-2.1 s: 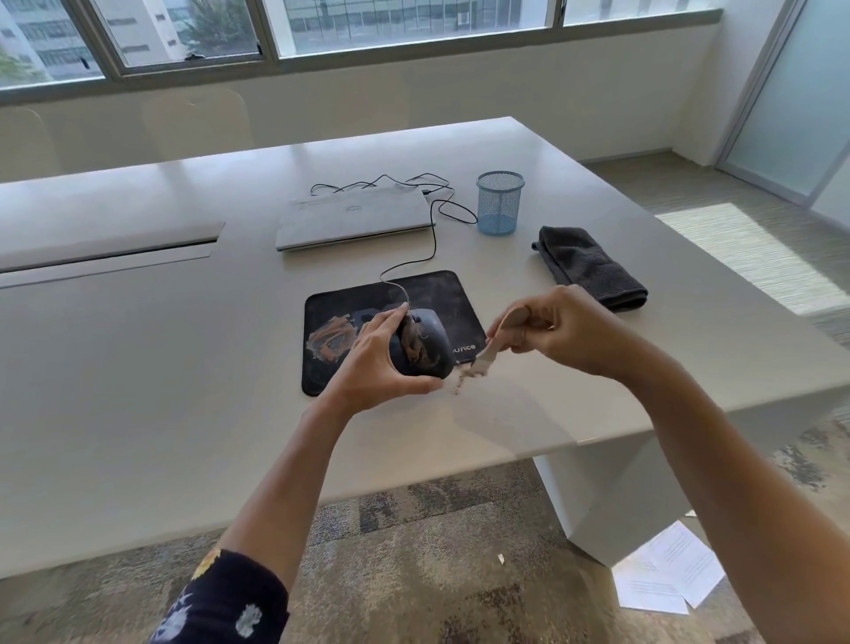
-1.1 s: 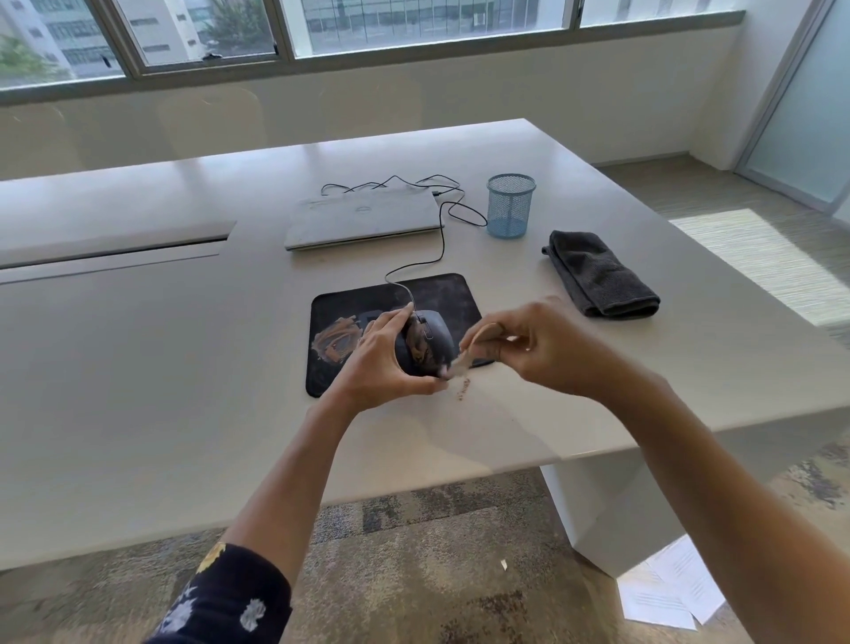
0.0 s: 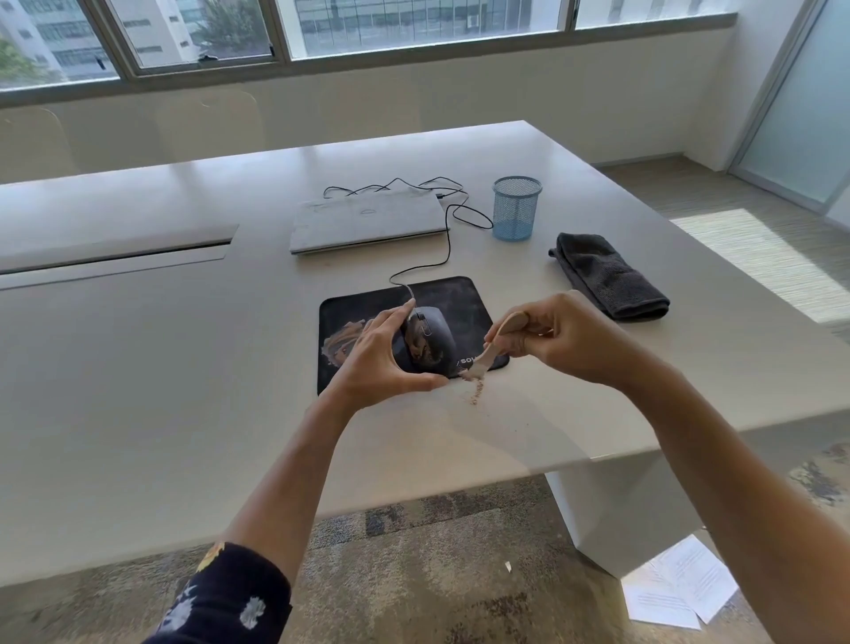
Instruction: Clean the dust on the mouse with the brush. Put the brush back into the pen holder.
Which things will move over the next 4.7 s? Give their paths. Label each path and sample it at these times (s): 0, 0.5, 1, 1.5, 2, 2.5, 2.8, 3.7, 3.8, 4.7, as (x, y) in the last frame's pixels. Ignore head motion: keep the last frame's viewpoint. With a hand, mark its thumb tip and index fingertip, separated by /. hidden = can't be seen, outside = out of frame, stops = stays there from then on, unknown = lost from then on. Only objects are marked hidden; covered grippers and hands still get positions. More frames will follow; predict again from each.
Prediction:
black wired computer mouse: (429, 340) (369, 341) (302, 346) (295, 352) stops
small wooden-handled brush: (494, 347) (463, 312) (424, 295) (413, 296) (428, 294) (448, 280) (474, 257) (530, 147) (529, 143) (513, 187)
left hand: (446, 379)/(413, 300) (379, 376)/(352, 299) (306, 376)/(284, 307) (291, 383)/(275, 310) (287, 358)/(270, 297) (360, 278)/(361, 261) (457, 254)/(457, 245) (529, 143)/(529, 143) (526, 141)/(527, 139) (505, 174)/(512, 169)
right hand: (503, 343)/(489, 342) (465, 312)/(454, 310) (421, 293)/(412, 291) (410, 291)/(402, 288) (426, 287)/(423, 285) (447, 266)/(444, 259) (472, 237)/(472, 233) (540, 135)/(533, 127) (539, 132)/(533, 125) (517, 169)/(515, 167)

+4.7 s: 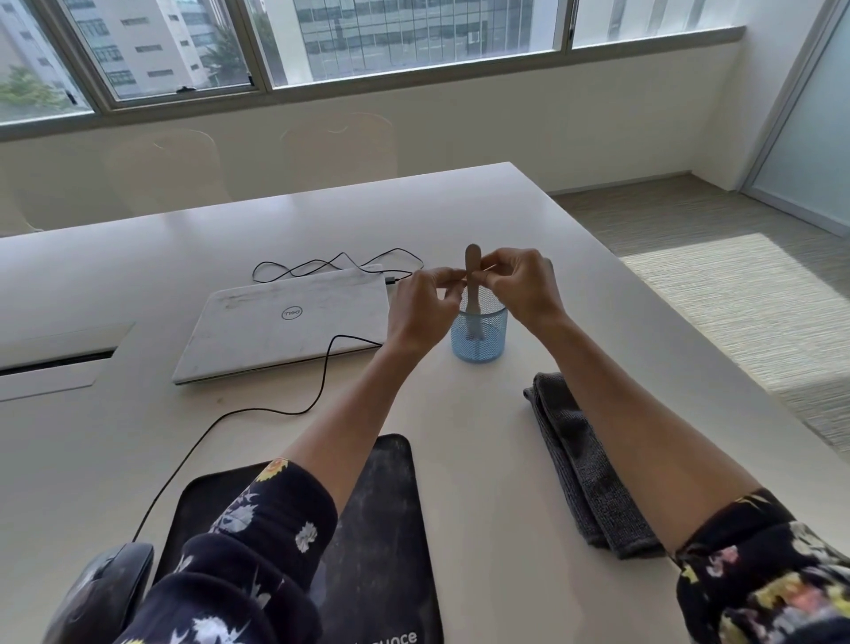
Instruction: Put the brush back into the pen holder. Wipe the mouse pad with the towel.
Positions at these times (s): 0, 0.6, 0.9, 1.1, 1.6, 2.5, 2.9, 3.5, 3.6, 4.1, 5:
folded dark gray towel: (587, 465) (587, 465) (587, 465) (587, 465) (612, 474) (362, 543) outside (345, 620) (358, 606) (363, 544) (404, 573)
left hand: (457, 284)/(468, 274) (450, 289)/(460, 273) (428, 292)/(437, 273) (421, 306)/(430, 285) (352, 390)/(361, 368) (305, 626)/(300, 470) (302, 632)/(295, 466) (298, 634)/(295, 465) (296, 640)/(296, 467) (294, 638)/(296, 463) (297, 642)/(314, 467)
right hand: (474, 275)/(473, 271) (475, 280)/(476, 275) (495, 268)/(498, 260) (519, 293)/(529, 297) (547, 434)/(572, 392) (313, 510)/(316, 462) (291, 605)/(299, 554) (304, 570)/(295, 542) (324, 542)/(308, 521) (340, 502)/(324, 479) (378, 506)/(354, 484)

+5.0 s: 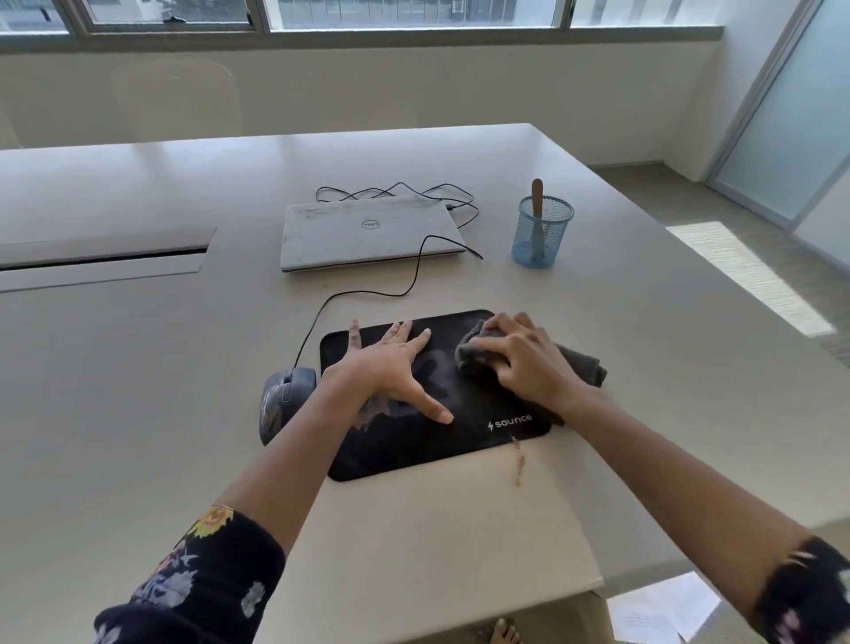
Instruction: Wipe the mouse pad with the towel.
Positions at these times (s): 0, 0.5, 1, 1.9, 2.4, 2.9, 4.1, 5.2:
folded dark gray towel: (534, 367) (541, 380) (539, 348) (542, 386) (531, 372) (532, 363) (537, 380) (535, 350)
left hand: (449, 420)/(427, 328) (454, 417)/(426, 330) (470, 409)/(455, 317) stops
right hand: (488, 348)/(466, 335) (486, 360)/(468, 350) (481, 328)/(466, 313) (480, 369)/(466, 346) (473, 369)/(456, 352) (477, 355)/(458, 336) (483, 380)/(464, 367) (483, 353)/(458, 340)

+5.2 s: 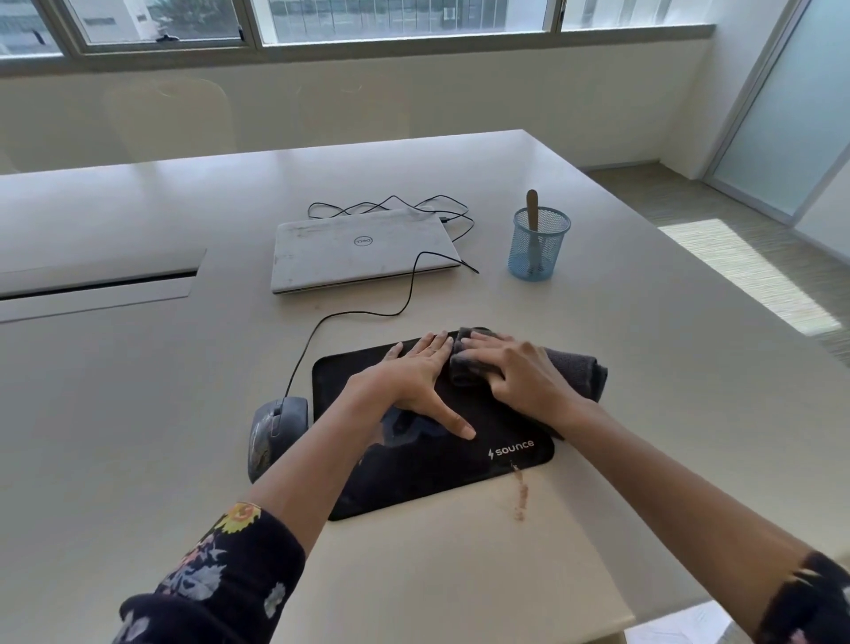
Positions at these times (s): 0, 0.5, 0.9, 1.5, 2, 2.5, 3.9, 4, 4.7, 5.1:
folded dark gray towel: (534, 372) (529, 375) (516, 419) (531, 412) (522, 415) (509, 376) (527, 362) (526, 360) (567, 401) (530, 414)
left hand: (468, 436)/(450, 336) (444, 435)/(415, 335) (430, 448)/(407, 346) (429, 450)/(408, 348) (431, 448)/(408, 347) (431, 446)/(382, 342) (442, 444)/(401, 343) (454, 451)/(419, 349) (459, 456)/(427, 352) (459, 458)/(426, 353)
right hand: (480, 375)/(455, 362) (477, 348)/(463, 331) (461, 422)/(431, 409) (485, 411)/(458, 403) (468, 415)/(444, 408) (450, 367)/(432, 360) (476, 340)/(463, 329) (472, 347)/(457, 334) (514, 387)/(489, 384) (480, 411)/(450, 402)

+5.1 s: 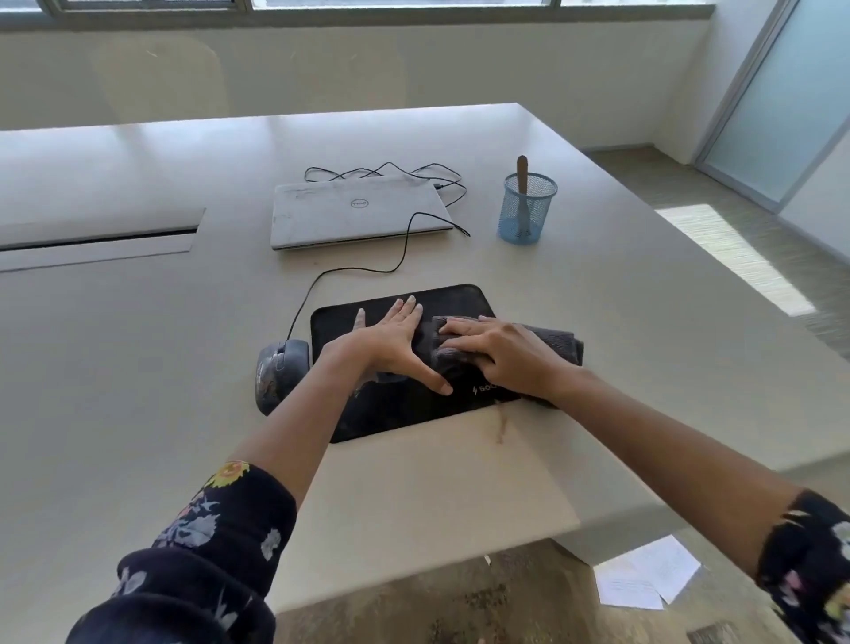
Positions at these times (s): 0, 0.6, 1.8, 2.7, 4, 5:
folded dark gray towel: (513, 356) (506, 348) (500, 342) (556, 380) (531, 358) (513, 351)
left hand: (447, 392)/(418, 304) (447, 392)/(420, 305) (447, 392)/(419, 304) (448, 390)/(417, 305) (436, 388)/(400, 300) (365, 414)/(342, 317)
right hand: (468, 353)/(440, 346) (439, 356)/(423, 340) (432, 347)/(421, 330) (496, 386)/(480, 375) (459, 357)/(450, 336) (448, 353)/(442, 323)

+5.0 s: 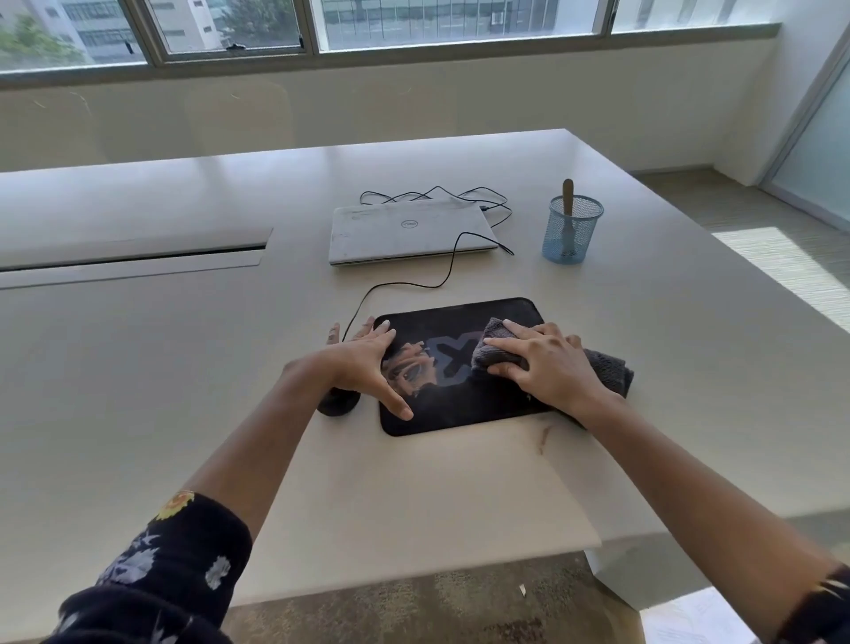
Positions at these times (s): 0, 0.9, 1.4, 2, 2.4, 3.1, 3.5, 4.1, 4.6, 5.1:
folded dark gray towel: (555, 367) (484, 346) (464, 348) (468, 358) (468, 361) (480, 364) (477, 362) (480, 364) (493, 358) (500, 306)
right hand: (491, 365)/(485, 337) (426, 337)/(428, 309) (403, 337)/(399, 325) (403, 370)/(397, 364) (402, 377)/(392, 354) (424, 378)/(402, 360) (424, 384)/(399, 372) (426, 387)/(402, 378) (472, 335)/(446, 326) (514, 257)/(501, 238)

